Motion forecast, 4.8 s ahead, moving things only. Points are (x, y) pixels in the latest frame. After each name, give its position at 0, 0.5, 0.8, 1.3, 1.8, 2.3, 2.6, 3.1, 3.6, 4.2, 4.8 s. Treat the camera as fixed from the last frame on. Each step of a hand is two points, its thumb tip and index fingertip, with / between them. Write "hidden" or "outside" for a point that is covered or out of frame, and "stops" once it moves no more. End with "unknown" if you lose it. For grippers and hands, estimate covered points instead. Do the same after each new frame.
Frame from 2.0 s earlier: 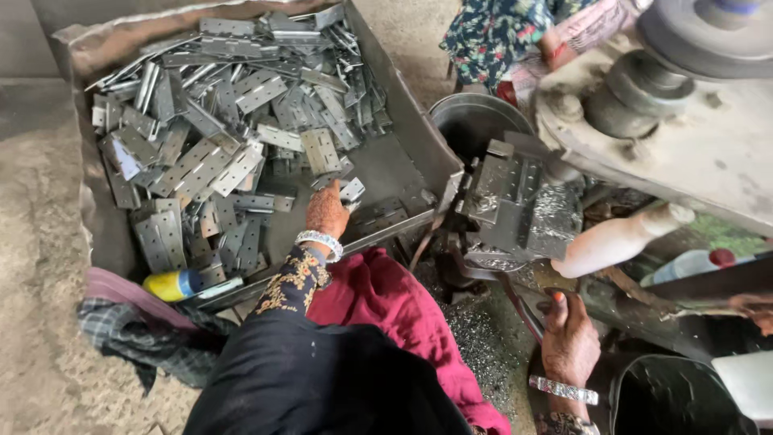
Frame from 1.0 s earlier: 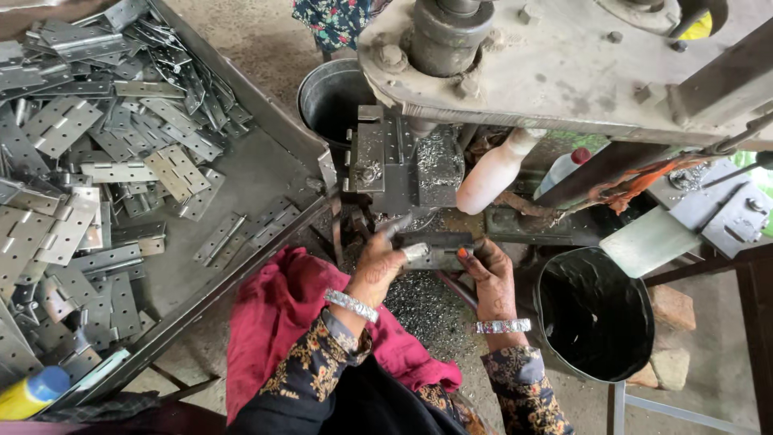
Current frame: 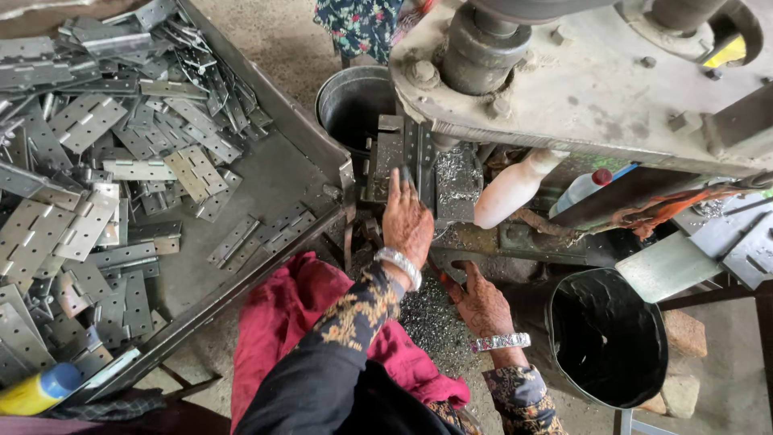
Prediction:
steel hinge: (413, 187) (410, 184) (414, 176) (413, 161) (409, 160) (431, 218) (423, 178) (417, 173) (407, 167) (411, 163) (405, 158)
metal lever handle: (442, 278) (443, 277) (438, 284) (444, 275) (437, 298) (443, 285) (446, 287) (444, 292) (439, 296) (441, 294) (448, 283)
left hand: (420, 218)/(407, 213) (423, 208)/(411, 189) (423, 212)/(415, 188) (421, 196)/(411, 185) (418, 186)/(412, 168) (416, 249)/(420, 236) (445, 206)/(438, 211) (425, 207)/(414, 200) (421, 202)/(411, 184) (419, 194)/(415, 172) (297, 235)/(292, 229)
right hand: (446, 285)/(462, 269) (454, 299)/(465, 291) (453, 297)/(460, 287) (449, 290)/(461, 287) (450, 301)/(462, 300) (439, 301)/(462, 285) (440, 304)/(458, 289) (439, 305)/(456, 304) (441, 305)/(457, 308) (442, 310)/(460, 314) (451, 306)/(472, 303)

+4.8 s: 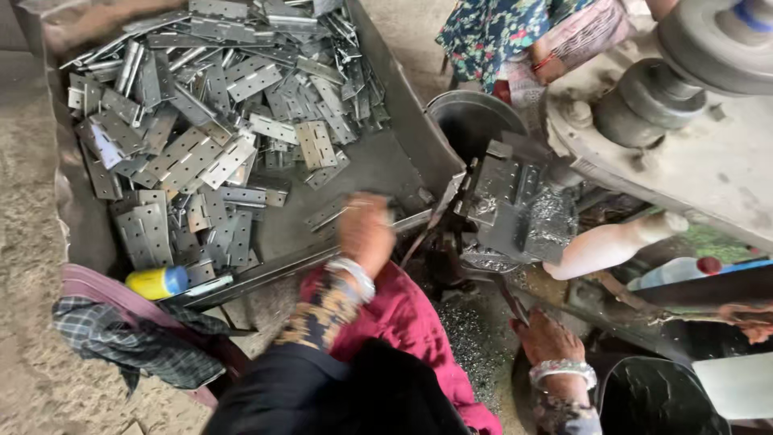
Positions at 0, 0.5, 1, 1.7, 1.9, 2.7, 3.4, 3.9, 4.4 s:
steel hinge: (324, 216) (340, 206) (505, 206) (519, 197) (516, 199) (520, 182) (510, 227) (514, 211) (519, 197)
metal lever handle: (515, 306) (515, 318) (507, 299) (509, 312) (507, 307) (509, 302) (512, 285) (516, 285) (503, 316)
left hand: (388, 217)/(384, 211) (333, 213)/(329, 194) (498, 212)/(511, 192) (511, 230)/(505, 216) (511, 225)/(507, 214) (515, 204)/(513, 188) (505, 247)/(512, 237) (503, 239)/(496, 228) (512, 229)/(506, 216)
right hand: (511, 329)/(533, 333) (513, 330)/(533, 337) (507, 328)/(523, 322) (513, 322)/(526, 329) (509, 325)/(528, 329) (507, 330)/(526, 335) (521, 305)/(539, 309) (522, 304)/(545, 307) (505, 332)/(520, 333)

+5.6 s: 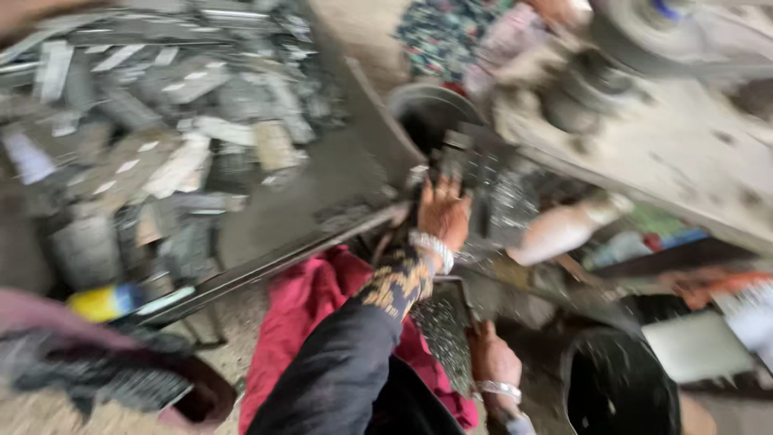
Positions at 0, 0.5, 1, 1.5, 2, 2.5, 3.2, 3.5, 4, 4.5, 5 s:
steel hinge: (469, 175) (488, 175) (488, 175) (488, 175) (488, 175) hidden hidden hidden hidden hidden hidden
brass-tinted steel hinge: (274, 146) (258, 155) (350, 204) (477, 215) (479, 200) (477, 179) (477, 179) (473, 221) (471, 207) (469, 198) (477, 175)
steel hinge: (286, 172) (289, 181) (298, 192) (309, 206) stops
metal lever handle: (470, 309) (482, 292) (474, 310) (480, 288) (475, 303) (474, 299) (475, 292) (479, 276) (478, 276) (465, 309) (470, 298)
left hand: (463, 204)/(464, 189) (269, 169)/(247, 151) (339, 199)/(338, 187) (474, 236)/(472, 222) (479, 221)/(473, 205) (470, 210)/(466, 192) (483, 208)/(473, 189) (470, 243)/(476, 233) (469, 237)/(464, 234) (468, 221)/(465, 198) (469, 211)/(464, 199)
right hand: (468, 336)/(483, 332) (489, 305)/(510, 307) (470, 320)/(484, 323) (488, 305)/(502, 305) (472, 324)/(491, 329) (471, 321)/(492, 324) (475, 316)/(495, 316) (486, 292)/(502, 294) (487, 291)/(504, 292) (465, 325)/(484, 327) (467, 324)/(482, 325)

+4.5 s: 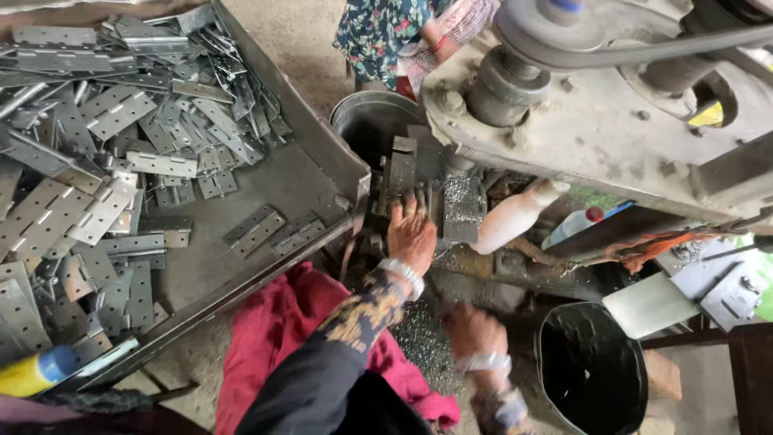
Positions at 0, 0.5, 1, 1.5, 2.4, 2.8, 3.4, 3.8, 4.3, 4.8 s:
brass-tinted steel hinge: (424, 193) (430, 169) (426, 163) (437, 162) (437, 162) (437, 162) (437, 162) (437, 162) hidden hidden
steel hinge: (255, 231) (255, 231) (255, 231) (266, 219) (247, 230) (323, 235) (434, 213) (434, 191) (433, 177) (432, 165)
metal lever handle: (440, 302) (442, 290) (439, 308) (449, 271) (448, 287) (447, 294) (452, 282) (453, 271) (446, 295) (444, 302)
left hand: (427, 216)/(421, 192) (428, 205)/(422, 193) (427, 195)/(421, 182) (264, 222)/(239, 198) (259, 224)/(234, 212) (303, 233)/(310, 225) (434, 243)/(438, 218) (436, 215)/(425, 199) (437, 206)/(429, 189) (434, 199)/(430, 177)
right hand: (441, 319)/(460, 317) (443, 318)/(458, 316) (452, 320)/(464, 312) (457, 286)/(478, 286) (450, 305)/(470, 304) (452, 311)/(469, 310) (454, 310)/(469, 305) (455, 302)/(469, 285) (450, 317)/(463, 313) (453, 313)/(469, 308)

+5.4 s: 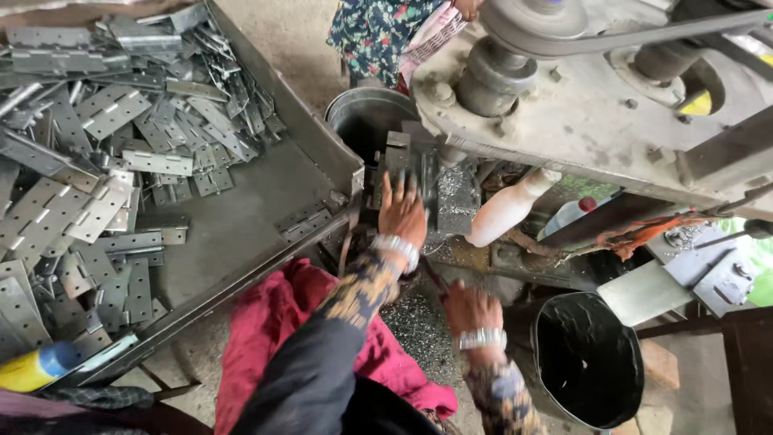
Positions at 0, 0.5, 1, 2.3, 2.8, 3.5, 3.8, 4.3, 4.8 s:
steel hinge: (418, 175) (424, 200) (422, 185) (409, 168) (417, 166) (417, 166) (417, 166) (417, 166) hidden
steel hinge: (303, 222) (303, 222) (303, 222) (303, 222) (308, 227) (394, 211) (416, 212) (419, 190) (420, 169)
metal lever handle: (436, 280) (450, 277) (442, 281) (431, 310) (437, 277) (435, 280) (440, 285) (435, 294) (439, 282)
left hand: (429, 206)/(417, 186) (447, 213)/(433, 195) (431, 219)/(423, 217) (416, 192)/(411, 182) (314, 220)/(292, 190) (389, 223)/(389, 219) (424, 242)/(418, 242) (426, 216)/(419, 209) (421, 201)/(414, 192)
right hand: (448, 302)/(460, 298) (448, 291)/(462, 291) (449, 300)/(460, 298) (447, 321)/(456, 308) (447, 294)/(467, 292) (440, 299)/(457, 296) (445, 300)/(463, 296) (443, 314)/(455, 311) (450, 314)/(458, 302)

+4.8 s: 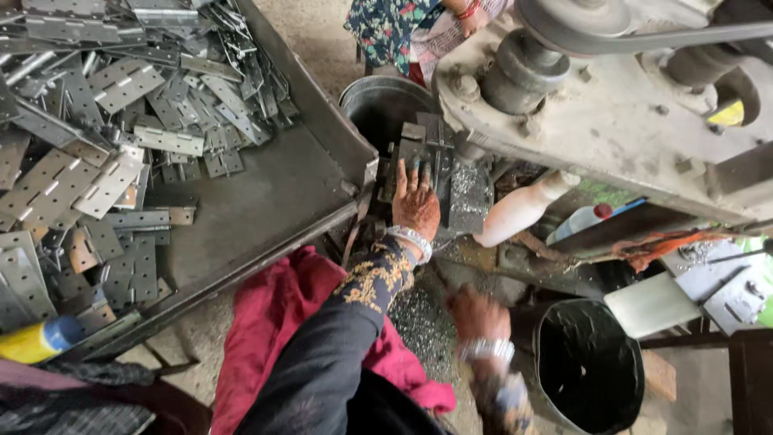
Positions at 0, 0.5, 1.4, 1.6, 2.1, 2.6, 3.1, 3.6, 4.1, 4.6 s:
steel hinge: (431, 167) (428, 165) (431, 208) (433, 190) (434, 191) (437, 186) (434, 190) (430, 187) (430, 182) (430, 154)
metal lever handle: (443, 283) (435, 309) (449, 274) (451, 269) (446, 287) (447, 290) (445, 289) (433, 282) (435, 277) (451, 288)
left hand: (431, 200)/(424, 190) (433, 191)/(427, 170) (437, 240)/(430, 224) (439, 219)/(432, 213) (438, 217)/(434, 205) (450, 211)/(436, 186) (442, 213)/(431, 199) (434, 211)/(426, 189) (424, 207)/(426, 186) (433, 163)/(440, 147)
right hand: (453, 315)/(462, 303) (460, 330)/(464, 306) (469, 276)/(476, 287) (466, 283)/(473, 285) (457, 304)/(467, 298) (452, 306)/(467, 299) (453, 305)/(465, 299) (447, 298)/(452, 300) (441, 297)/(453, 290) (455, 305)/(465, 304)

